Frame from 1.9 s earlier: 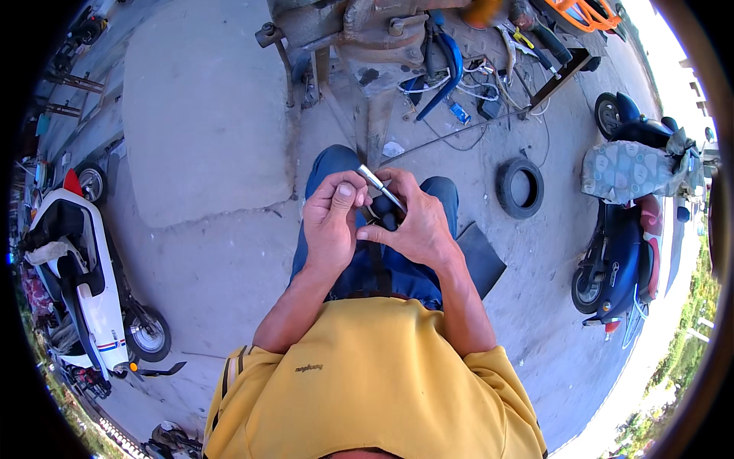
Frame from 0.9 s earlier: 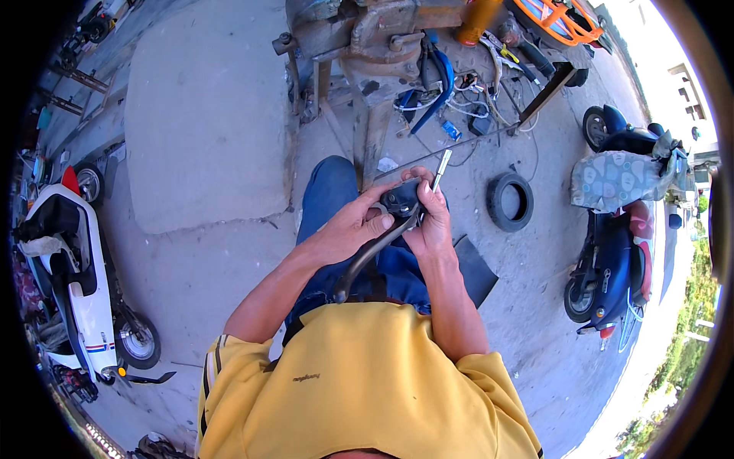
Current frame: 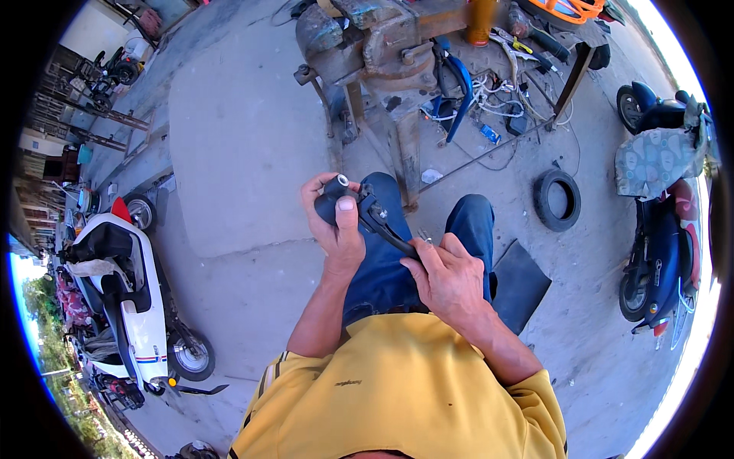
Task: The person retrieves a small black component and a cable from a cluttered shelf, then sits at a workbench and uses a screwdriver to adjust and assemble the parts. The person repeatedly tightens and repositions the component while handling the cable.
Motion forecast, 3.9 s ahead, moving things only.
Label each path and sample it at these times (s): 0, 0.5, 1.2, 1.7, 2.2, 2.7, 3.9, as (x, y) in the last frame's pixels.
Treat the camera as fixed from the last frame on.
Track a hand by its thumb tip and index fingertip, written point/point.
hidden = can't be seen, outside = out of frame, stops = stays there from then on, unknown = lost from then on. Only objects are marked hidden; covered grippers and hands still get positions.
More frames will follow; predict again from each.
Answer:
black brake lever assembly: (369, 215) (358, 222) (352, 231) (355, 229) (352, 238) (374, 238) (389, 197)
chrome socket wrench: (427, 239) (402, 242) hidden hidden (415, 237) hidden (392, 270)
left hand: (337, 198)/(341, 188) (307, 193)/(339, 195) (305, 215)/(332, 208) (309, 211)/(327, 212) (299, 243)/(331, 211) (348, 263)/(346, 213) (370, 149)/(379, 166)
right hand: (406, 262)/(417, 247) (400, 263)/(407, 243) (400, 280)/(409, 266) (400, 277)/(409, 259) (407, 266)/(413, 250) (417, 263)/(423, 252) (417, 228)/(401, 236)

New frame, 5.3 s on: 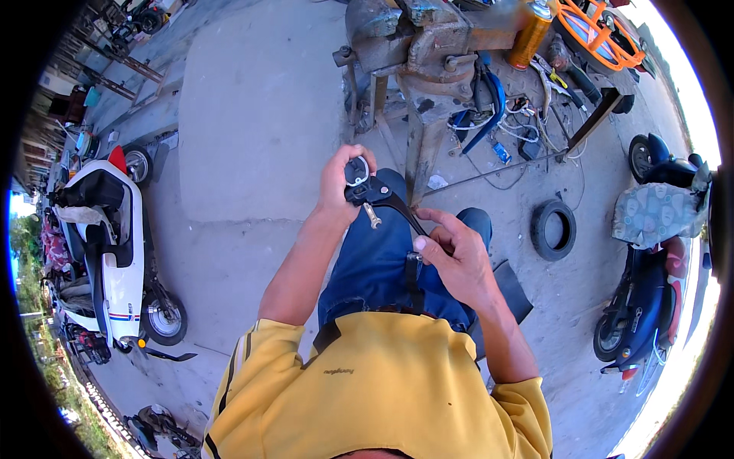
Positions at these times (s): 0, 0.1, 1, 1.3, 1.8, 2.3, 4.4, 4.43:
black brake lever assembly: (376, 192) (375, 194) (362, 201) (353, 204) (339, 201) (349, 199) (374, 191) (373, 189)
chrome socket wrench: (416, 257) hidden hidden hidden (411, 294) (417, 295) hidden hidden
small silver open-end spanner: (370, 215) (368, 218) (385, 189) (387, 189) (397, 197) (406, 199) (401, 208) (401, 206)
left hand: (352, 149)/(362, 165) (353, 150)/(360, 170) (303, 157)/(330, 180) (295, 155)/(318, 181) (300, 153)/(312, 181) (312, 145)/(323, 174) (326, 142)/(343, 163) (325, 143)/(342, 163)
right hand: (418, 240)/(421, 219) (427, 241)/(428, 219) (402, 274)/(415, 242) (405, 290)/(416, 252) (369, 320)/(354, 288) (369, 321)/(362, 296) (408, 265)/(413, 252) (405, 268)/(409, 255)

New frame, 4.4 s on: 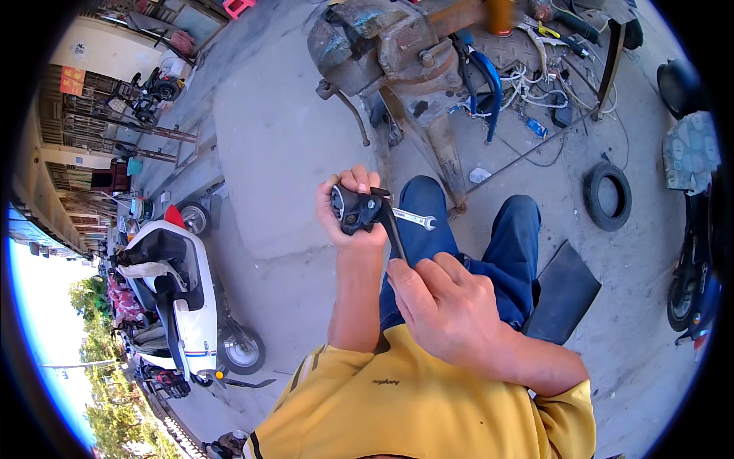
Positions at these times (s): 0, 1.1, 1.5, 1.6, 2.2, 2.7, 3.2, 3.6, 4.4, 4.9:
black brake lever assembly: (372, 210) (376, 207) (375, 207) (378, 204) (447, 135) (455, 120) (446, 210) (400, 221) (408, 223) (407, 214)
chrome socket wrench: hidden hidden (450, 289) (451, 270) (481, 242) (454, 234) (443, 232) (462, 228) (450, 283) (493, 238)
small silver open-end spanner: (413, 217) (397, 222) (402, 223) (407, 219) (400, 217) (441, 247) (429, 224) (437, 242) (450, 273) (455, 257)
left hand: (327, 176)/(347, 190) (337, 173)/(351, 189) (340, 172)/(354, 187) (340, 173)/(355, 187) (333, 161)/(362, 157) (368, 179)/(393, 176) (371, 182)/(382, 180) (423, 186)/(431, 179) (399, 202)/(389, 201) (389, 209)/(379, 188)
right hand: (411, 281)/(407, 269) (419, 262)/(423, 255) (431, 248)/(438, 240) (433, 239)/(442, 231) (536, 178)/(515, 170) (512, 187)/(499, 166) (460, 220)/(449, 219) (457, 240)/(460, 240) (457, 286)/(452, 254) (479, 244)/(463, 255)

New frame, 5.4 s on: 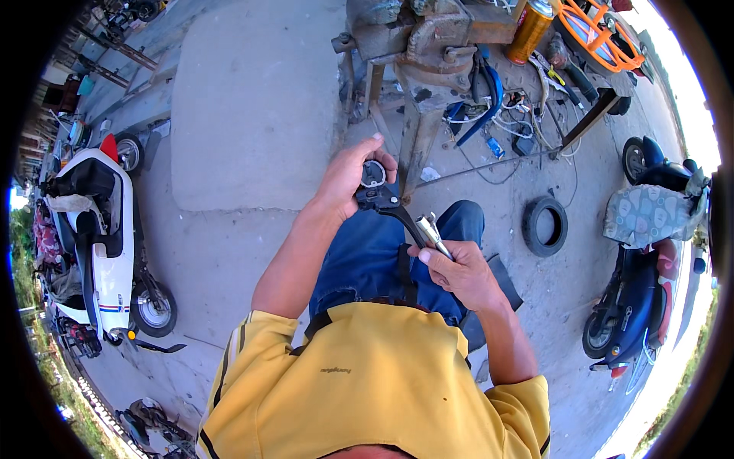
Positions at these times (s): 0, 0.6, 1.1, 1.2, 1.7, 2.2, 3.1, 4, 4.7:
black brake lever assembly: (384, 199) (389, 186) (375, 176) (368, 176) (343, 175) (342, 181) (348, 175) (361, 168) (370, 171)
chrome socket wrench: (436, 239) (447, 221) (427, 227) (415, 227) (362, 246) (347, 253) (348, 241) (394, 209) (429, 195)
small silver open-end spanner: (434, 226) (451, 204) (428, 214) (423, 216) (362, 233) hidden hidden (407, 200) (446, 183)
left hand: (378, 136)/(386, 164) (358, 127)/(377, 163) (319, 128)/(342, 162) (314, 127)/(331, 162) (285, 125)/(294, 166) (291, 125)/(293, 167) (299, 123)/(302, 158) (317, 122)/(322, 147) (331, 121)/(340, 145)
right hand: (423, 251)/(413, 254) (429, 237)/(418, 239) (408, 241)/(402, 236) (399, 242)/(398, 237) (358, 273)/(375, 232) (344, 299)/(376, 232) (353, 282)/(382, 219) (402, 237)/(395, 210) (454, 203)/(424, 194)

